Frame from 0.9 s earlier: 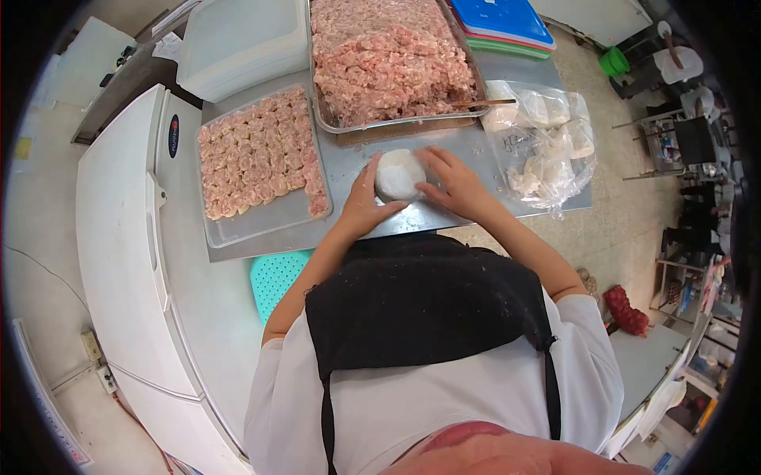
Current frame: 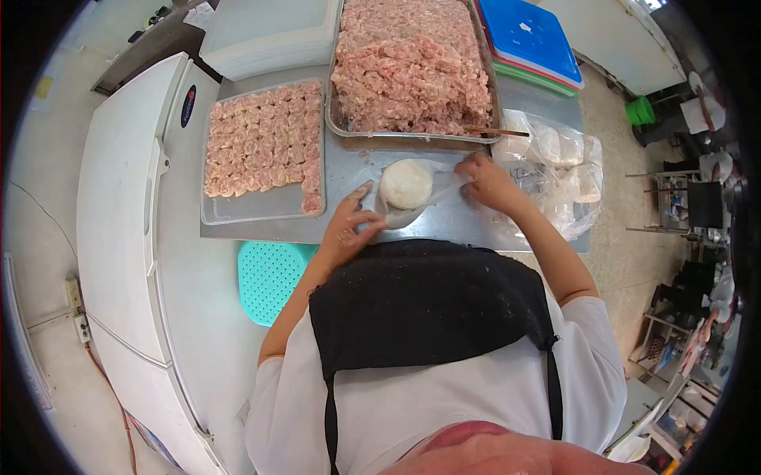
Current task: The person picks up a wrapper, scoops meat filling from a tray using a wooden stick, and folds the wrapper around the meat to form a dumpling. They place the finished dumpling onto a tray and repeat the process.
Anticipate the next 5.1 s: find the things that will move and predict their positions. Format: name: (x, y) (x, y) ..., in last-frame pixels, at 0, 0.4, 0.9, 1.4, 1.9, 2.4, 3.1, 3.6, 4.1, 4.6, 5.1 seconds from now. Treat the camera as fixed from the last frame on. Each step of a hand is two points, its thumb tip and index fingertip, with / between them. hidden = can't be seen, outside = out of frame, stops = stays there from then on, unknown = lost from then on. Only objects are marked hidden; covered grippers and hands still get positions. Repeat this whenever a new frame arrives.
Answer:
thin clear plastic wrap: (413, 197) (419, 195) (419, 195) (410, 201) (408, 204) (408, 217) (397, 206) (412, 206) (418, 202) stops
flat wooden stick: (490, 131) (490, 131) (490, 131) (490, 131) (490, 131) (490, 131) (490, 131) (490, 131) (469, 134) (471, 136) (440, 82)
single dumpling wrapper: hidden hidden hidden hidden hidden hidden hidden hidden hidden (405, 159) (415, 76)
left hand: (382, 228)/(377, 203) (342, 125)/(332, 121) (343, 141)/(336, 140) (391, 189)/(383, 165) (392, 210)/(393, 174) (400, 195)/(405, 178) (353, 168)/(348, 154) (381, 193)/(381, 170) (419, 186)/(415, 181) (402, 149)/(396, 143) (367, 66)/(407, 51)
right hand: (466, 187)/(457, 174) (477, 134)/(470, 140) (482, 148)/(473, 157) (438, 186)/(441, 173) (418, 206)/(420, 171) (424, 202)/(425, 180) (424, 197)/(424, 177) (459, 176)/(459, 162) (482, 136)/(485, 136) (482, 136)/(482, 144) (462, 120)/(453, 111)

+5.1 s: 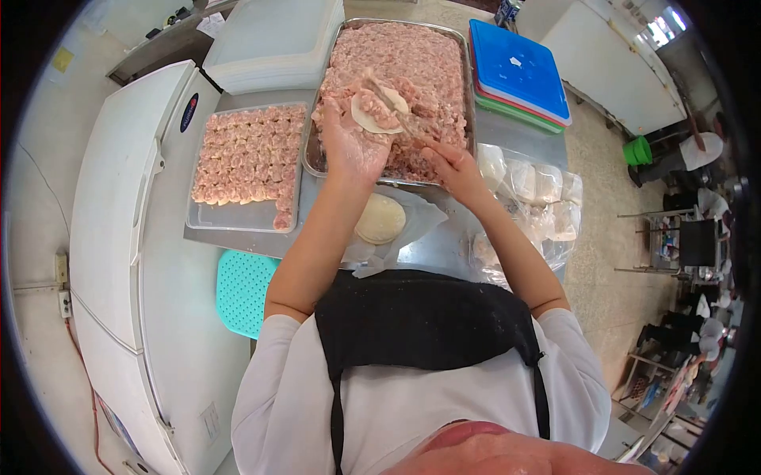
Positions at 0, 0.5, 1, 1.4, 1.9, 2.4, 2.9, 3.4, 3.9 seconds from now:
flat wooden stick: (402, 116) (423, 134) (412, 137) (441, 125) (432, 129) (428, 149) (402, 152) (355, 165) (381, 167)
single dumpling wrapper: (378, 110) (359, 121) (372, 119) (386, 115) (378, 118) (396, 136) (354, 146) (299, 155) (295, 171)
left hand: (333, 99)/(373, 85) (307, 99)/(356, 94) (323, 94)/(367, 92) (406, 126)/(392, 85) (409, 131)/(398, 117) (416, 162)/(415, 126) (380, 169)/(376, 113) (314, 168)/(309, 133) (316, 194)/(304, 181)
right hand: (424, 154)/(418, 145) (448, 153)/(449, 139) (457, 163)/(453, 145) (486, 148)/(476, 139) (471, 145)/(466, 129) (467, 167)/(459, 155) (448, 183)/(444, 161) (396, 198)/(405, 175) (416, 232)/(423, 209)

